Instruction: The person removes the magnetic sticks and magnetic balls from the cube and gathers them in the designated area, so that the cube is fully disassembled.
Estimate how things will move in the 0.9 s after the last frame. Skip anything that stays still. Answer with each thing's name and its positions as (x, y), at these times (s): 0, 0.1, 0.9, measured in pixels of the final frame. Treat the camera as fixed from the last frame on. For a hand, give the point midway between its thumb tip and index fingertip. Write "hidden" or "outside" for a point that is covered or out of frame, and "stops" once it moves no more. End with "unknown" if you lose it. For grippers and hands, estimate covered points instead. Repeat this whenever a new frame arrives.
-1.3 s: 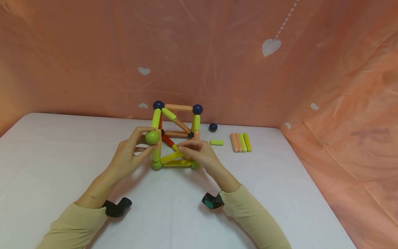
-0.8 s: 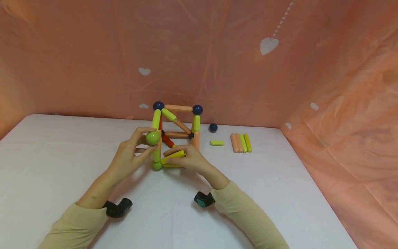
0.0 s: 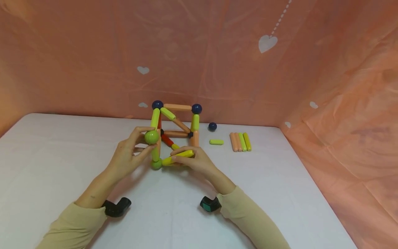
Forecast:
long yellow magnetic stick: (178, 157) (180, 157) (205, 151)
right hand: (170, 157) (174, 156) (200, 150)

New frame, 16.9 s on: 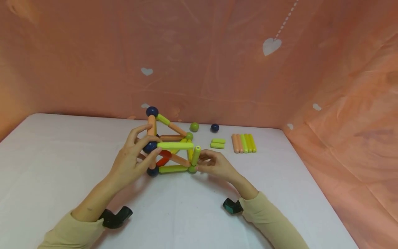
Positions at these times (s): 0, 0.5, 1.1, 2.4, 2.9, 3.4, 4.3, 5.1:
long lime green magnetic stick: (196, 156) (199, 153) (214, 143) (252, 134) (258, 138) (257, 142) hidden (257, 145)
right hand: (193, 163) (191, 162) (209, 154) (250, 141) (257, 144) (256, 147) (234, 135) (201, 140)

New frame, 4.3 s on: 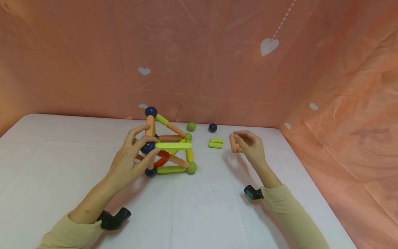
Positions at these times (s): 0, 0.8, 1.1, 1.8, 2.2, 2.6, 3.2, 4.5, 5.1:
long lime green magnetic stick: (173, 145) (173, 145) (173, 146) (173, 149) (184, 153) (202, 152) (223, 148) (258, 138) (259, 143)
right hand: (232, 135) (199, 139) (184, 144) (176, 152) (187, 155) (204, 153) (227, 150) (261, 140) (262, 144)

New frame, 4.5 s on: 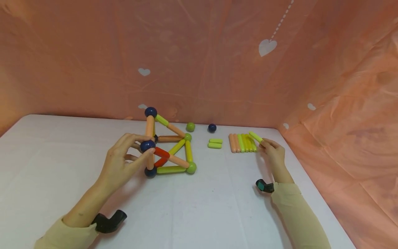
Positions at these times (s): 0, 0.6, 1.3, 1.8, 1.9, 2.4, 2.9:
dark blue magnetic ball: (147, 147) (147, 146) (148, 146) (147, 147) (147, 147) (148, 146) (155, 152)
left hand: (149, 146) (150, 147) (147, 143) (145, 126) (146, 122) (150, 116) (148, 122)
right hand: (260, 141) (261, 144) (236, 144) (203, 157) (198, 160) (188, 167) (191, 161)

